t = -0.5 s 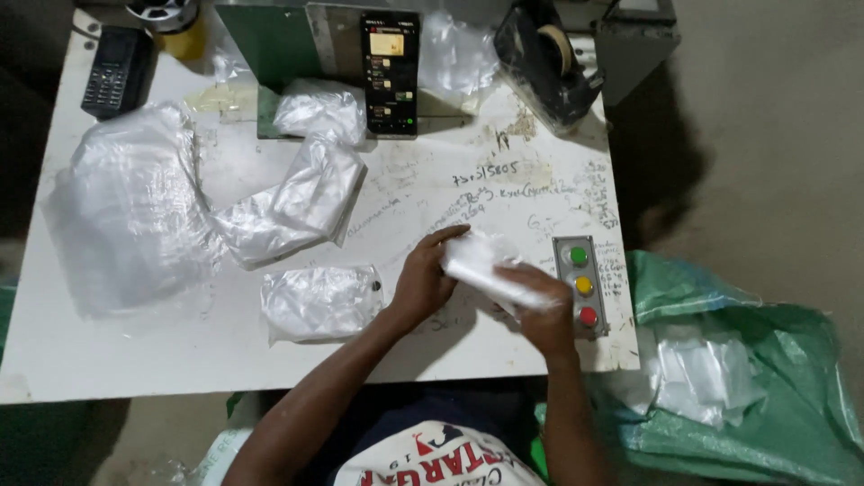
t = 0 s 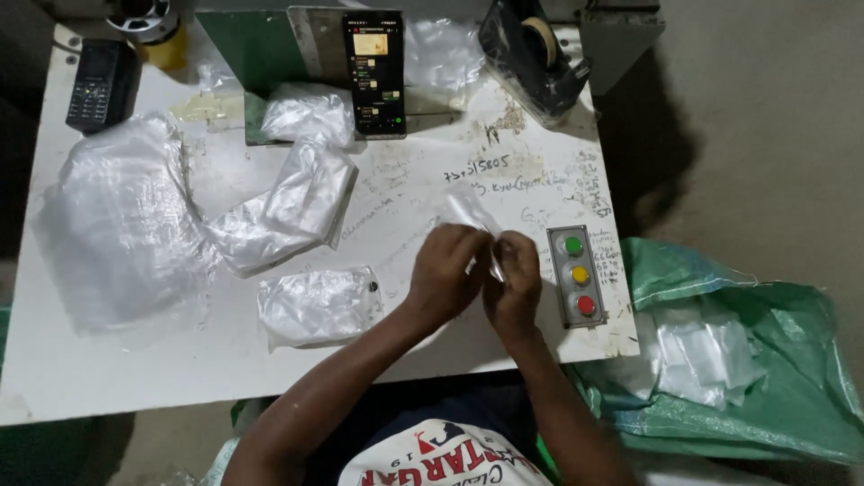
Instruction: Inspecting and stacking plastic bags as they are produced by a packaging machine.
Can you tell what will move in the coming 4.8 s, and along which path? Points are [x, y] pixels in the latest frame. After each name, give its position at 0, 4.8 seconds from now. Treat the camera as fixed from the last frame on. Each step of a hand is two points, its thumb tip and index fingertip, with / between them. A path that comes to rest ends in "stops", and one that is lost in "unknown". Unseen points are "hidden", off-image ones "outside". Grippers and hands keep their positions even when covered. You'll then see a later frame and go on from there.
folded packet of clear bags: [478, 229] [408, 265]
left hand: [490, 248]/[492, 239] outside
right hand: [497, 248]/[495, 237] [481, 285]/[480, 269]

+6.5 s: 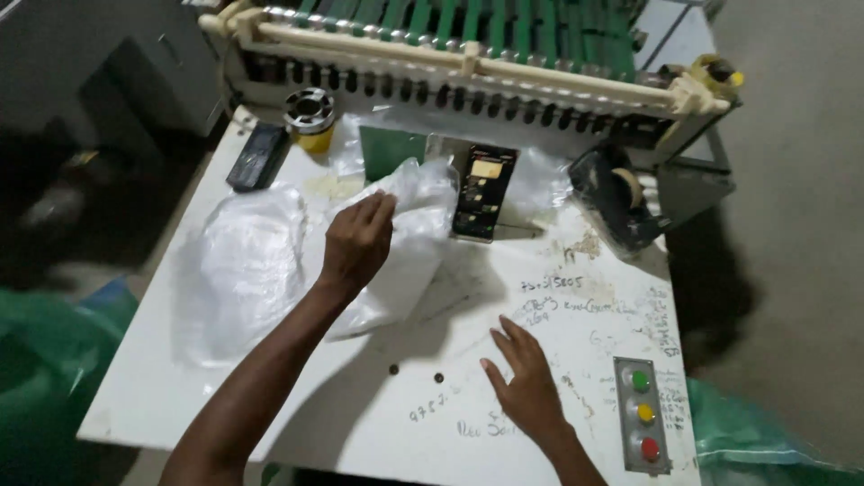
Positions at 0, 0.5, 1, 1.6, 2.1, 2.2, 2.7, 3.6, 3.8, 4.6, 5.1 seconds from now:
folded packet of clear bags: [405, 213] [423, 209] hidden hidden hidden hidden hidden hidden hidden hidden hidden
folded packet of clear bags: [409, 270] [409, 270] [417, 272] [464, 320] [474, 367] [483, 377] [438, 288] [425, 277] stops
folded packet of clear bags: [362, 313] [362, 313] [370, 314] [376, 331] [392, 351] stops
bundle of clear plastic bags: [351, 142] [351, 142] [351, 142] [351, 142] [351, 142] [351, 142] [351, 142] [381, 132] [319, 125] [480, 409] [506, 386]
bundle of clear plastic bags: [540, 182] [540, 182] [540, 182] [540, 182] [540, 182] [540, 182] [540, 182] [506, 165] [538, 211] [556, 271] [556, 271]
left hand: [384, 209]/[392, 199] [420, 225]/[419, 182] [379, 326]/[375, 297] [453, 378]/[451, 321] [461, 340]/[459, 335] [465, 346]/[471, 351] [404, 234]/[382, 209] [362, 140]/[344, 138] [332, 148]/[308, 133] [473, 368]/[464, 380] [503, 410]/[493, 395]
right hand: [484, 362]/[493, 329] [492, 351]/[495, 328] [435, 313]/[399, 282] [501, 341]/[478, 327] [478, 337]/[462, 305] [484, 347]/[471, 336] [468, 297]/[493, 266] [494, 181]/[507, 178] [551, 230]/[551, 208] [484, 384]/[482, 377] [534, 405]/[531, 374]

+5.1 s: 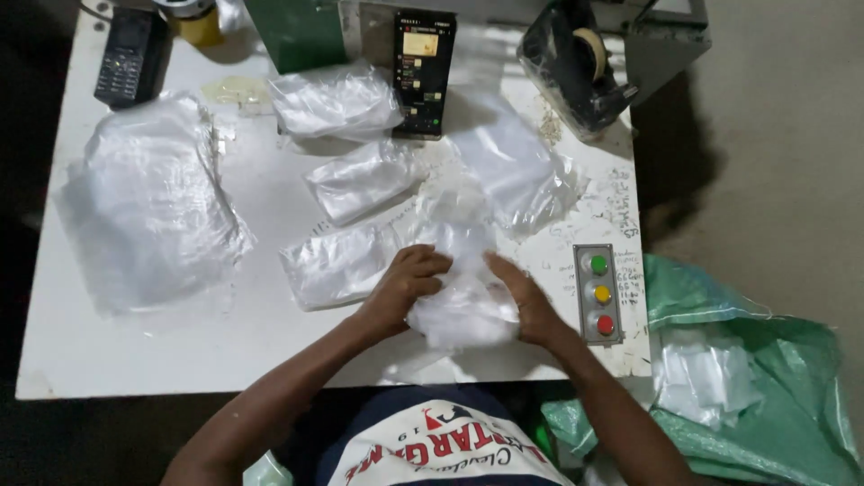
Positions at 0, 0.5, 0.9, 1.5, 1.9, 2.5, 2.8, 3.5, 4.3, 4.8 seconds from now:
bundle of clear plastic bags: [459, 283] [448, 270] [453, 268] [472, 275] [473, 299] [502, 291] [549, 287] [495, 282] [445, 259] [457, 256]
single clear plastic bag: hidden hidden hidden hidden [232, 265] [471, 265] [475, 274] [482, 272] hidden hidden
left hand: [456, 308]/[445, 295] [431, 246]/[424, 222] [452, 262]/[443, 255] [146, 263]/[114, 272] [233, 263]/[239, 272] [465, 267]/[454, 263] [444, 251]/[445, 250] [449, 271]/[472, 253] [481, 298]/[479, 263] [483, 290]/[484, 289]
right hand: [488, 298]/[485, 269] [445, 308]/[442, 268] [459, 293]/[466, 269] [473, 281]/[488, 254] [476, 304]/[483, 277] [525, 320]/[502, 297] [551, 301]/[558, 276] [497, 278]/[484, 260] [504, 282]/[492, 273] [547, 281]/[536, 229]

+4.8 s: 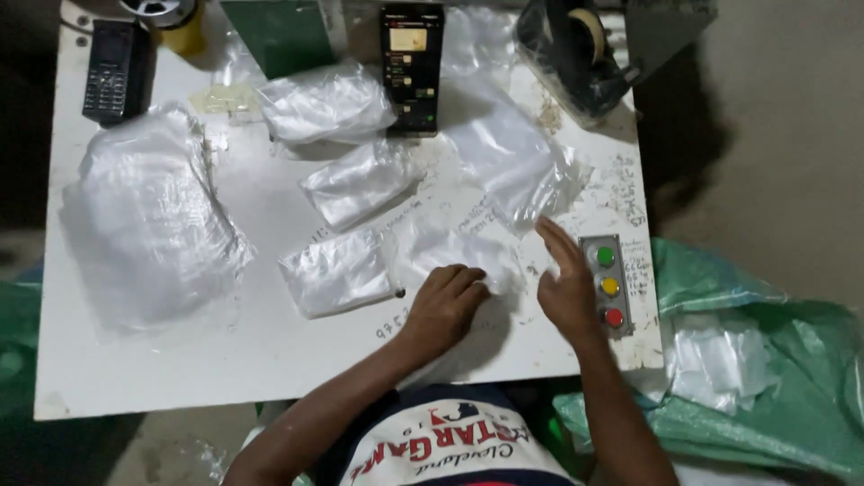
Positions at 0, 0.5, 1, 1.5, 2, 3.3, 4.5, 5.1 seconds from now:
bundle of clear plastic bags: [456, 259] [462, 324] [464, 343] [432, 296] [429, 260] [318, 247] stops
bundle of clear plastic bags: [508, 151] [508, 151] [508, 151] [508, 151] [508, 151] [503, 159] [459, 242] [454, 258]
left hand: [485, 292]/[486, 291] [452, 298]/[447, 280] [457, 318]/[451, 316] [437, 283]/[435, 277] [430, 267]/[425, 258] [308, 265]/[281, 248] [449, 245]/[426, 234] [458, 246]/[441, 268]
right hand: [551, 280]/[536, 227] [488, 301]/[495, 278] [475, 313]/[484, 309] [626, 135]/[595, 148] [645, 66]/[653, 79] [487, 162]/[514, 133] [467, 306]/[494, 237] [459, 287]/[476, 247]

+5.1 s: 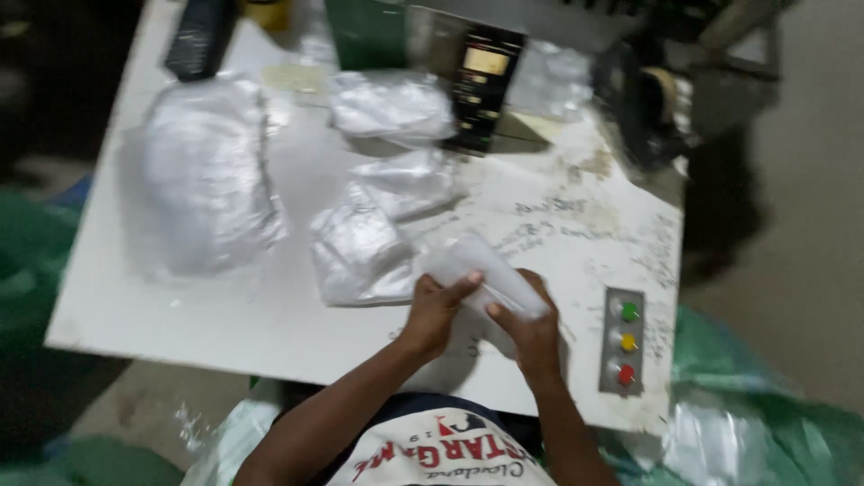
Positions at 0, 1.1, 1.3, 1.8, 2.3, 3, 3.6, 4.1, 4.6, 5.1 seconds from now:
bundle of clear plastic bags: [489, 277] [603, 305] [659, 345] [588, 321] [535, 309] [540, 246] [508, 295] [496, 312] [502, 303] [491, 336]
single clear plastic bag: hidden [485, 278] [538, 302] [515, 288] [524, 293] hidden hidden hidden hidden hidden
left hand: [499, 267]/[476, 284] [483, 285]/[490, 293] [510, 274]/[514, 284] [491, 290]/[485, 289] [494, 281]/[520, 263] [551, 309]/[555, 306] [492, 327]/[505, 293] [488, 330]/[503, 280] [539, 332]/[540, 331] [491, 308]/[489, 283]
right hand: [486, 307]/[511, 271] [608, 313]/[634, 332] [629, 338]/[664, 328] [590, 326]/[610, 314] [538, 341]/[528, 301] [561, 280]/[554, 280] [565, 292]/[571, 268] [457, 305]/[484, 248] [582, 305]/[604, 255] [514, 317]/[524, 294]

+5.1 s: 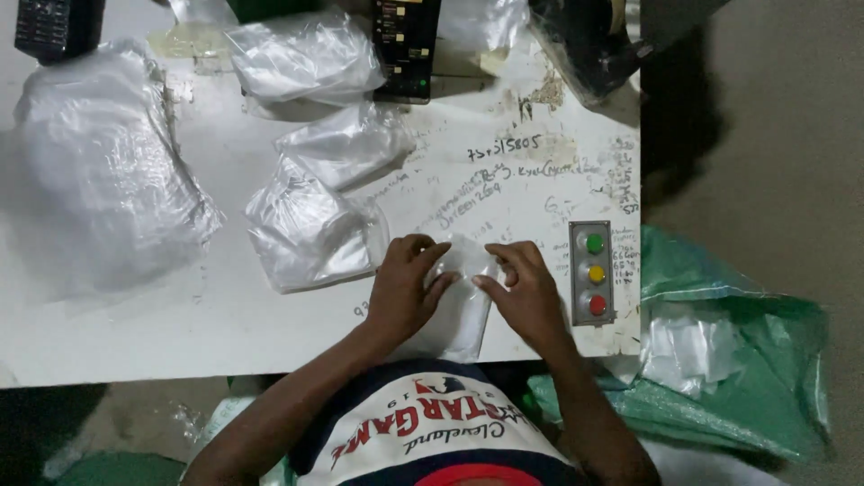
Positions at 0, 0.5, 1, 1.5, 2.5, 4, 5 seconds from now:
folded packet of clear bags: [327, 257] [327, 257] [327, 257] [327, 257] [327, 257] [389, 258] [424, 328]
bundle of clear plastic bags: [456, 300] [436, 327] [424, 290] [426, 243] [357, 263] [491, 174] [491, 174]
left hand: [452, 272]/[446, 247] [446, 294]/[436, 292] [426, 270]/[420, 264] [431, 259]/[429, 250] [317, 243]/[325, 239] [375, 265]/[373, 264] [412, 297]/[403, 297]
right hand: [478, 276]/[486, 250] [460, 294]/[463, 293] [552, 172]/[544, 172] [654, 27]/[655, 46] [377, 247]/[380, 220] [469, 262]/[489, 224] [433, 295]/[439, 290]

